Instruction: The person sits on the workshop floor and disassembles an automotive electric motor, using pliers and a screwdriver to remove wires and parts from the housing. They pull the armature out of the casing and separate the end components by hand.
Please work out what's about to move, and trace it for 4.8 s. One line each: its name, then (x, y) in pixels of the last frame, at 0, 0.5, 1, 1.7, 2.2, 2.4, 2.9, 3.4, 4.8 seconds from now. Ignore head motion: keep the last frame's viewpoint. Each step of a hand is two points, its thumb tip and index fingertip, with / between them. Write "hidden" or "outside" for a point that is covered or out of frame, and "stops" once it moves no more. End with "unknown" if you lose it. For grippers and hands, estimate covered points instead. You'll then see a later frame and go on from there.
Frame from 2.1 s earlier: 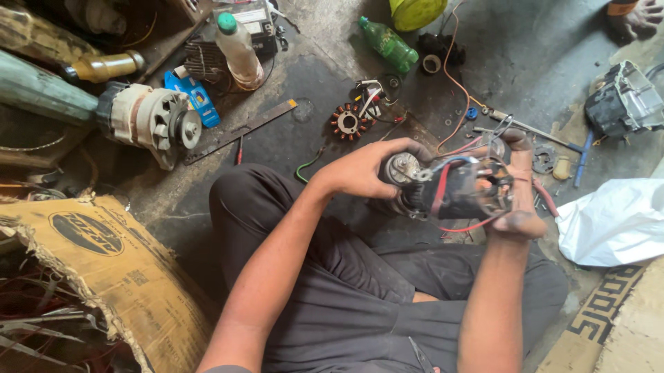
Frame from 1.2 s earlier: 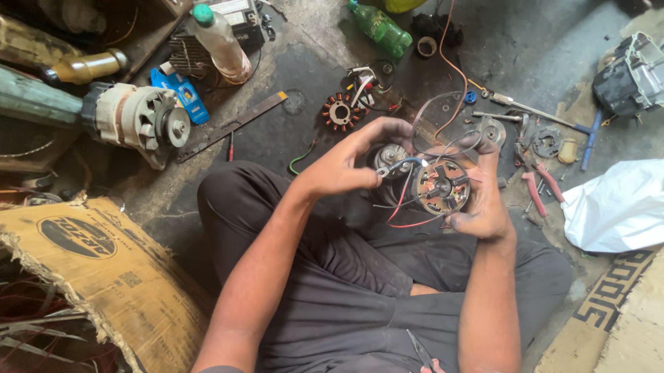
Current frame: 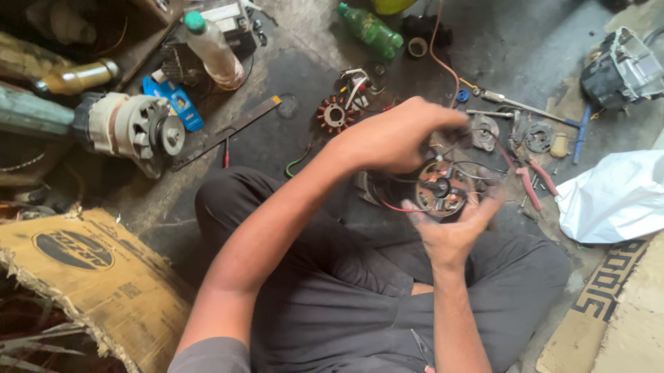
black starter motor with solenoid: (423, 186) (422, 184) (423, 183) (421, 185) (421, 186) (419, 186) (406, 180) (369, 182) (400, 209)
left hand: (427, 160)/(462, 140) (397, 139)/(394, 137) (395, 177)/(393, 148) (398, 162)/(406, 145) (412, 196)/(422, 165) (409, 215)/(428, 159) (369, 189)/(385, 146) (364, 192)/(362, 151) (384, 214)/(387, 190)
right hand: (404, 205)/(483, 170) (411, 208)/(469, 159) (420, 217)/(479, 152) (400, 204)/(484, 157) (398, 205)/(476, 154) (395, 210)/(468, 153) (380, 211)/(408, 176) (377, 211)/(420, 177) (427, 220)/(436, 207)

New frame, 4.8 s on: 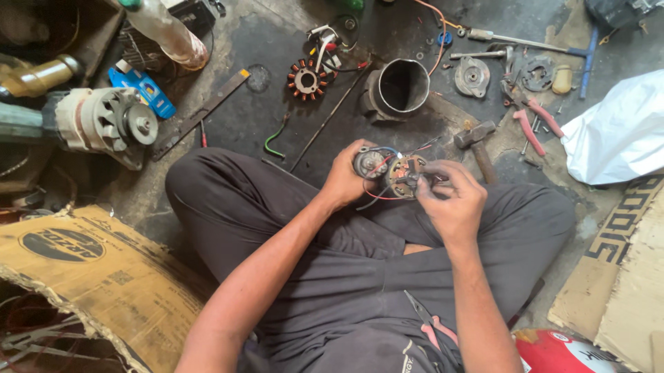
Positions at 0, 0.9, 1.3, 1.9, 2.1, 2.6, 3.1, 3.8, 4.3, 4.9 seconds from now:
black starter motor with solenoid: (393, 172) (401, 181) (406, 187) (404, 186) (402, 185) (399, 182) stops
left hand: (380, 180)/(379, 155) (399, 200)/(399, 149) (409, 207)/(411, 156) (406, 207)/(405, 155) (402, 209)/(403, 155) (399, 206)/(398, 149) (395, 202)/(397, 147) (392, 202)/(392, 153) stops
right hand: (420, 180)/(428, 165) (422, 180)/(429, 161) (427, 186)/(428, 170) (426, 183)/(431, 172) (425, 182)/(430, 174) (422, 203)/(439, 157) (432, 197)/(451, 167) (429, 178)/(427, 173) (494, 193)/(507, 173) (417, 202)/(418, 204)

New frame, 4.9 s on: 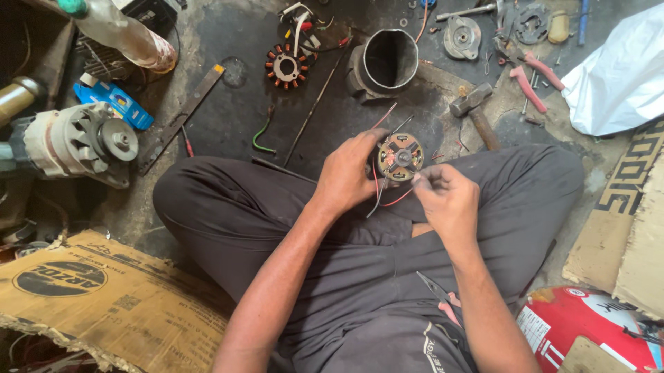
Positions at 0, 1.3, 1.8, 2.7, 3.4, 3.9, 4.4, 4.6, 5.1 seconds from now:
black starter motor with solenoid: (395, 159) (401, 155) (402, 155) (394, 150) (398, 153) (386, 155) (381, 154) (380, 153) (387, 142)
left hand: (395, 184)/(385, 133) (394, 174)/(384, 129) (402, 177)/(388, 132) (400, 175)/(380, 109) (397, 172)/(384, 125) (355, 152)/(346, 121) (16, 69)/outside (269, 148)/(250, 96) (359, 161)/(355, 105)
right hand: (419, 178)/(420, 179) (393, 181)/(402, 160) (458, 152)/(463, 148) (398, 142)/(405, 135) (437, 148)/(456, 77) (383, 175)/(407, 122) (376, 175)/(400, 123) (375, 174)/(401, 123) (382, 167)/(411, 115)

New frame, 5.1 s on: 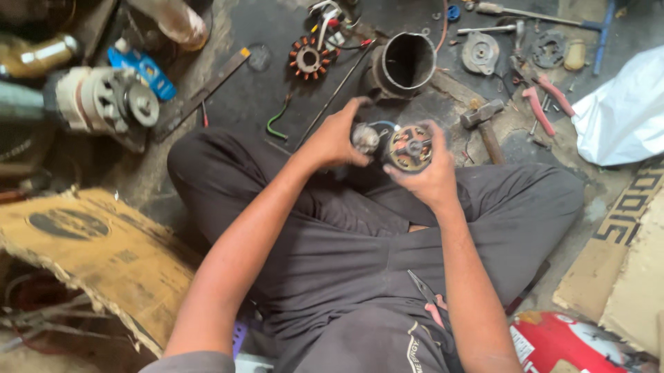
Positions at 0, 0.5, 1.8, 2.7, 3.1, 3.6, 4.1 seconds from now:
black starter motor with solenoid: (395, 146) (415, 131) (417, 118) (423, 126) (424, 125) (430, 123) (431, 124)
left hand: (366, 161)/(369, 107) (382, 151)/(385, 112) (390, 134)/(392, 95) (399, 141)/(398, 96) (401, 136)/(406, 92) (402, 135)/(413, 90) (401, 138)/(412, 90)
right hand: (387, 170)/(422, 122) (412, 153)/(436, 111) (425, 134)/(437, 86) (413, 146)/(440, 104) (416, 140)/(446, 105) (430, 135)/(455, 101) (431, 139)/(455, 99)

